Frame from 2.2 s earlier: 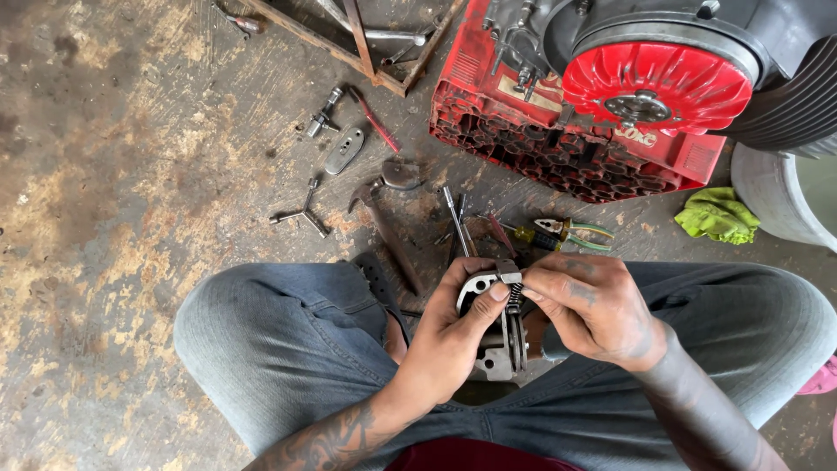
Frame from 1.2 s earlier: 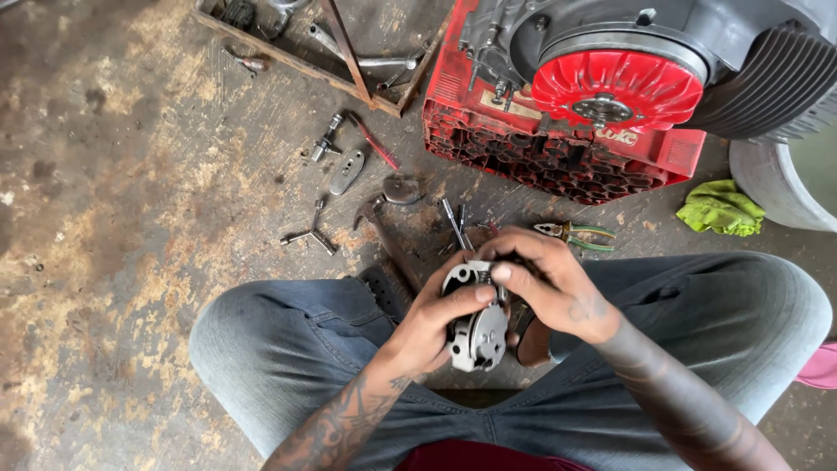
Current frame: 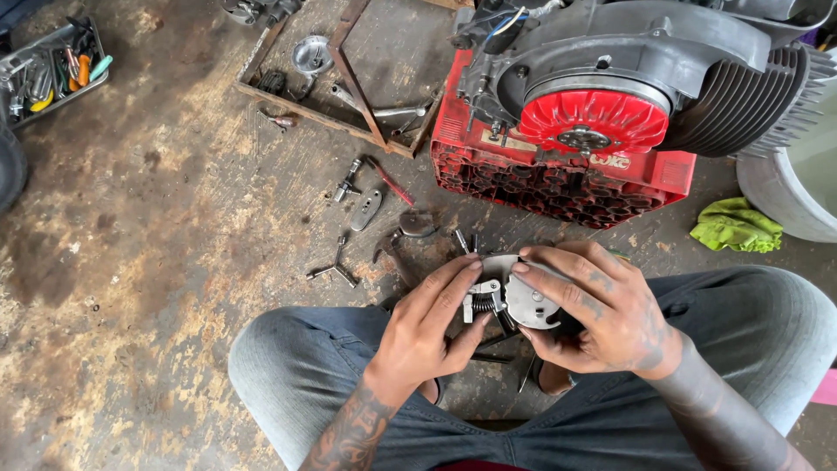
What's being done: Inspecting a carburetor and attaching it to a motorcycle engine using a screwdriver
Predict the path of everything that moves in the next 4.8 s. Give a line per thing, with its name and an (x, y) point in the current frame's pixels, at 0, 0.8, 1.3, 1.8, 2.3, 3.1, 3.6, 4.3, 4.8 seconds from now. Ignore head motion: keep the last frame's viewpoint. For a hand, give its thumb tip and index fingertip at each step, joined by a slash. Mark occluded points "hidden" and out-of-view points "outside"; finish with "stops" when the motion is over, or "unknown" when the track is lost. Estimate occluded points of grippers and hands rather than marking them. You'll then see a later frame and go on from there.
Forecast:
silver metal carburetor assembly with round plate and spring: (513, 293) (512, 294) (478, 286) (469, 297) (482, 299) (468, 294) (475, 284) (469, 282) (468, 291)
left hand: (486, 312)/(479, 265) (485, 313)/(481, 274) (450, 296)/(468, 241) (448, 294)/(466, 261) (467, 286)/(489, 265) (443, 302)/(461, 264) (446, 278)/(469, 256) (440, 277)/(465, 254) (437, 284)/(466, 260)
right hand: (529, 320)/(518, 266) (529, 326)/(522, 276) (484, 317)/(483, 253) (466, 319)/(492, 272) (481, 326)/(489, 278) (462, 324)/(479, 263) (471, 320)/(486, 262) (472, 316)/(479, 250) (469, 326)/(476, 263)

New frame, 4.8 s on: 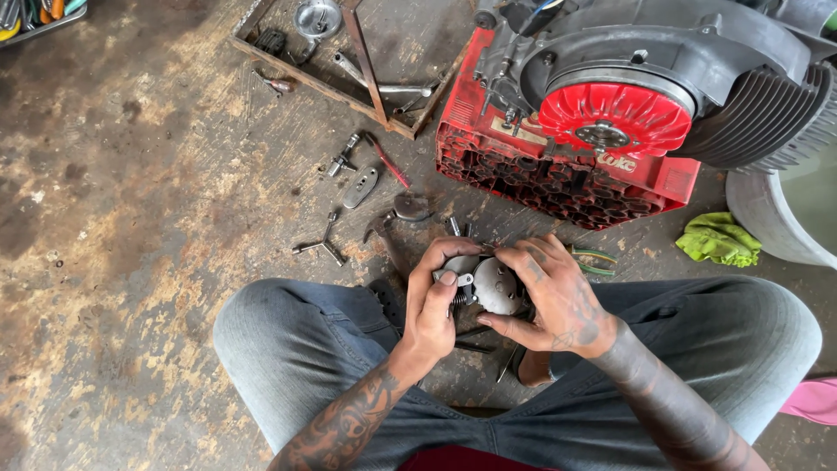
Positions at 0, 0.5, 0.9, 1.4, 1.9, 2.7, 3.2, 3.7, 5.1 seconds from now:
silver metal carburetor assembly with round plate and spring: (481, 284) (480, 277) (485, 268) (512, 242) (513, 232) (505, 210) (484, 201) (489, 199) (492, 207)
left hand: (452, 275)/(480, 252) (446, 257)/(473, 243) (446, 234)/(464, 230) (494, 261)/(489, 240) (488, 231)/(489, 227) (496, 199)/(502, 185) (477, 187)/(486, 180) (470, 183)/(481, 176) (477, 193)/(488, 191)
right hand: (478, 320)/(490, 255) (482, 326)/(487, 246) (498, 309)/(490, 242) (501, 281)/(531, 226) (513, 248)/(528, 224) (516, 216)/(529, 209) (490, 220)/(501, 205) (493, 214)/(506, 197) (498, 203)/(513, 195)

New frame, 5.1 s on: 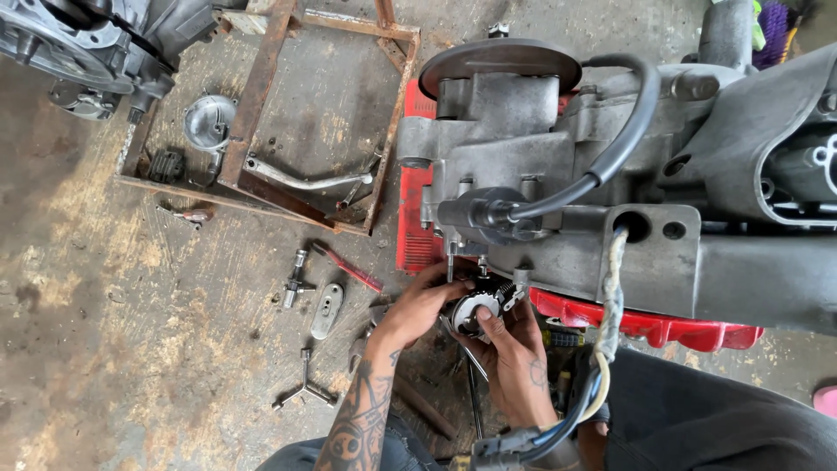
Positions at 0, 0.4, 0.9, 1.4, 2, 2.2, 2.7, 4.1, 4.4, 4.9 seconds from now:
silver metal carburetor assembly with round plate and spring: (481, 307) (485, 310) (483, 308) (488, 305) (494, 296) (499, 296) (523, 301) (504, 315) stops
left hand: (458, 290)/(469, 279) (467, 287)/(470, 280) (469, 285)/(465, 281) (475, 281)/(481, 272) (462, 277)/(466, 253) (473, 277)/(471, 249) (487, 283)/(502, 268) (465, 280)/(489, 278) (488, 307)/(499, 304) (478, 282)/(500, 275)
right hand: (489, 315)/(501, 286) (493, 315)/(498, 291) (496, 313)/(501, 290) (491, 311)/(497, 290) (510, 302)/(505, 288) (515, 302)/(508, 288) (539, 310)/(521, 294) (542, 316)/(523, 297) stops

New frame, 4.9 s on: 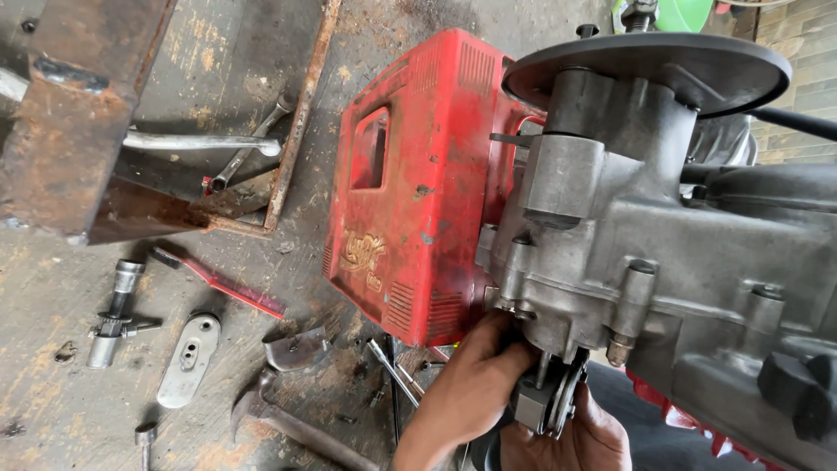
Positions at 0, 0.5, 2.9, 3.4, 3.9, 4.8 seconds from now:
silver metal carburetor assembly with round plate and spring: (549, 395) (544, 399) (556, 437) (551, 444) (548, 444) (555, 427)
left hand: (519, 352)/(534, 332) (515, 356)/(528, 328) (532, 384)/(540, 357) (526, 394)/(532, 361) (534, 388)/(535, 351) outside/(504, 341)

